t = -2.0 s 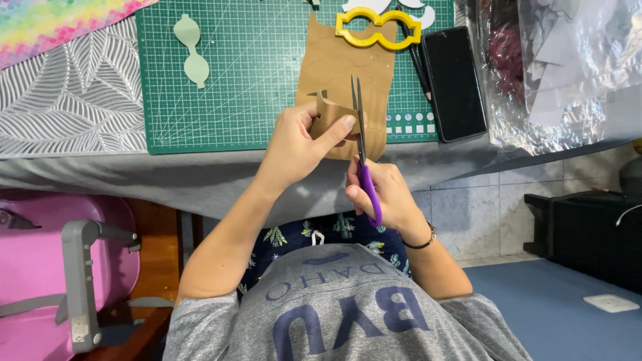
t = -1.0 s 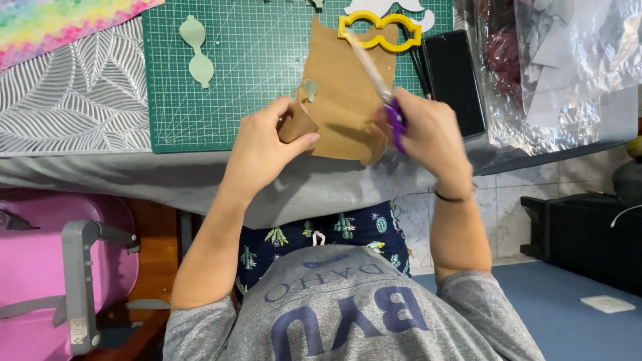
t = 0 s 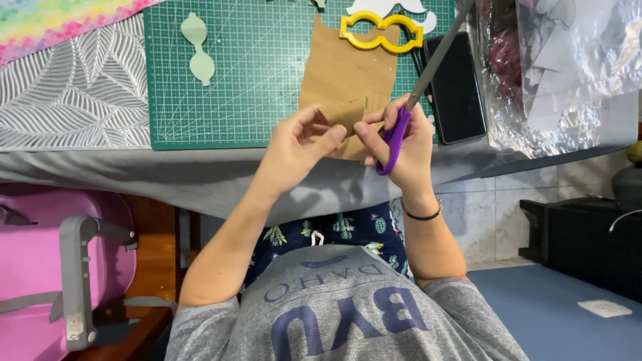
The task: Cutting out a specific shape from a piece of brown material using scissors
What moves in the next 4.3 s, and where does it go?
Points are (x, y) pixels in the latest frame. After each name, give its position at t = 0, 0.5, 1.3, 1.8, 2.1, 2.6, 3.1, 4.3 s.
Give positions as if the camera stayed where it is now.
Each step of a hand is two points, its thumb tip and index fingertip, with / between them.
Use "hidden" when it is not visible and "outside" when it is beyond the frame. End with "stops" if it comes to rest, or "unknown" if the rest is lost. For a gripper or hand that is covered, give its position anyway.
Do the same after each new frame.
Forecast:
purple-handled scissors: (409, 105) (393, 168) (368, 174) stops
small brown material piece: (344, 116) (345, 113) (350, 114) (351, 115) (351, 115) (354, 116) (352, 117) (357, 120)
left hand: (348, 131)/(341, 120) (345, 120)/(338, 105) (352, 127)/(339, 91) (352, 130)/(340, 93) (352, 129)/(338, 95) (360, 131)/(357, 137) (356, 131)/(356, 137) (356, 126)/(354, 133)
right hand: (357, 125)/(387, 124) (374, 198)/(373, 190) (351, 206)/(359, 195) (352, 204)/(359, 195) stops

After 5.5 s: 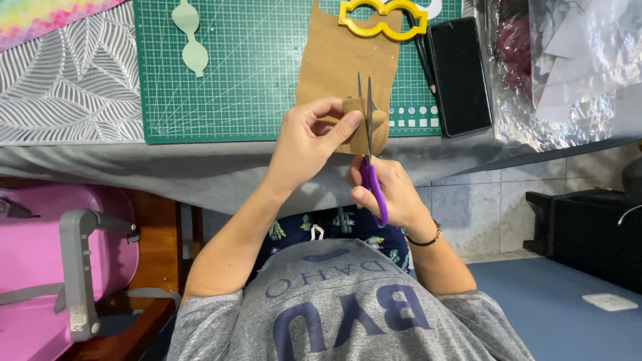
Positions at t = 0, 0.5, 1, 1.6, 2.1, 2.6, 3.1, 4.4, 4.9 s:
purple-handled scissors: (368, 160) (366, 157) (364, 148) (423, 83) (446, 139) (398, 115) (394, 157) (367, 174) (368, 176)
small brown material piece: (355, 122) (354, 122) (352, 121) (329, 111) (333, 102) (351, 112) (347, 102) (365, 114) (364, 116)
green-backed brown scrap: hidden hidden hidden (376, 98) (422, 149) hidden hidden hidden hidden
left hand: (361, 115)/(362, 116) (358, 114)/(359, 115) (358, 113)/(358, 112) (331, 101)/(329, 105) (332, 113)/(333, 98) (345, 127)/(345, 104) (345, 113)/(344, 112) (360, 135)/(358, 135) (359, 138)/(358, 139)
right hand: (347, 191)/(356, 188) (346, 185)/(357, 191) (343, 173)/(354, 177) (388, 104)/(414, 104) (436, 155)/(457, 161) (356, 141)/(380, 130) (369, 188)/(374, 179) (345, 207)/(355, 192) (343, 206)/(355, 194)

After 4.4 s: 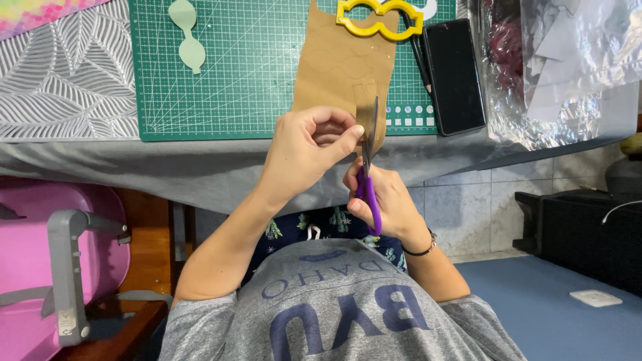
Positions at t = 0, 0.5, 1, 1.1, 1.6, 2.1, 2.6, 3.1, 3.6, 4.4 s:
purple-handled scissors: (366, 170) (367, 172) (367, 173) (368, 173) (368, 169) (368, 170) (368, 168) (369, 168) (367, 162) (350, 125)
small brown material piece: (365, 110) (364, 112) (364, 111) (365, 112) (368, 117) (366, 118) (367, 124) (366, 127) (364, 128) (341, 92)
left hand: (360, 131)/(358, 131) (359, 133)/(358, 135) (357, 134)/(357, 135) (360, 130)/(357, 131) (363, 128)/(361, 128) (361, 129)/(360, 131) (364, 122)/(362, 125) (362, 124)/(360, 129) (362, 119)/(360, 120) (336, 78)/(336, 80)
right hand: (345, 203)/(353, 188) (343, 202)/(354, 191) (344, 200)/(358, 198) (344, 200)/(356, 197) (344, 203)/(354, 190) (342, 201)/(357, 199) (344, 199)/(356, 191) (343, 198)/(356, 197) (342, 192)/(354, 186) (329, 149)/(343, 158)

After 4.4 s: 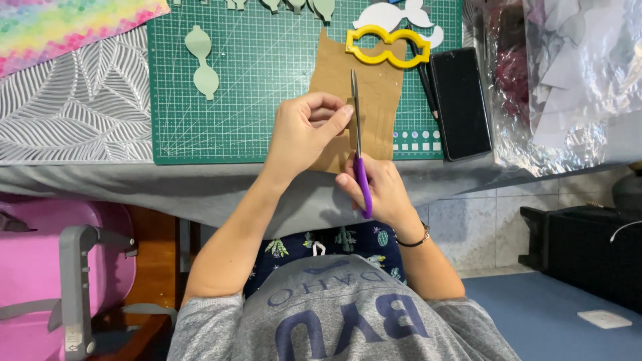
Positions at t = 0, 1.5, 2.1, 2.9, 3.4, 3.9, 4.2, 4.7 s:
purple-handled scissors: (359, 153) (415, 159) (443, 133) (440, 126) (438, 119) (393, 182) (377, 194) (377, 201)
narrow brown strip: hidden (353, 117) (385, 137) (379, 148) (376, 130) (370, 124) (374, 131) (366, 127)
right hand: (338, 177)/(351, 184) (390, 174)/(397, 184) (395, 141)/(406, 150) (389, 137)/(411, 146) (380, 130)/(411, 138) (370, 208)/(374, 190) (355, 224)/(363, 204) (358, 229)/(367, 213)

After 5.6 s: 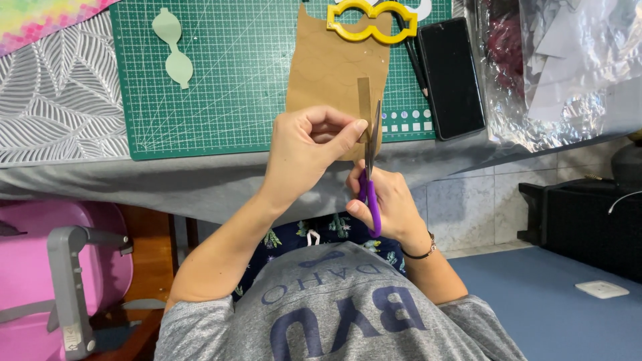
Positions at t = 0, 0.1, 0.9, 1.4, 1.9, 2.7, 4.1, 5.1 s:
narrow brown strip: (365, 108) (365, 108) (363, 110) (365, 111) (366, 114) (368, 122) (371, 130) (371, 134)
right hand: (343, 204)/(354, 190) (343, 204)/(354, 191) (345, 208)/(355, 194) (345, 204)/(358, 198) (345, 204)/(359, 202) (347, 207)/(358, 197) stops

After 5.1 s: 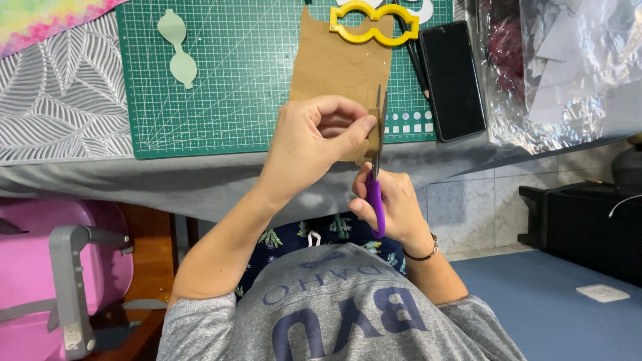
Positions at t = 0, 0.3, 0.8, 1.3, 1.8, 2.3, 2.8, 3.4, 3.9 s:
purple-handled scissors: (375, 172) (377, 170) (372, 161) (383, 146) (411, 127) (430, 134) (493, 198) (425, 143) (420, 155)
narrow brown strip: (373, 133) (374, 135) (367, 125) (352, 113) (341, 119) (259, 69) hidden hidden hidden
left hand: (370, 121)/(369, 122) (372, 127)/(370, 126) (362, 116)/(362, 117) (352, 106)/(352, 107) (337, 105)/(337, 107) (254, 57)/(257, 59) outside (275, 129)/(269, 121) (294, 162)/(296, 169)
right hand: (347, 200)/(361, 196) (348, 198)/(361, 190) (344, 185)/(359, 192) (384, 170)/(361, 178) (364, 146)/(384, 141) (413, 153)/(430, 153) (461, 206)/(470, 196) (389, 160)/(402, 152) (389, 171)/(404, 163)

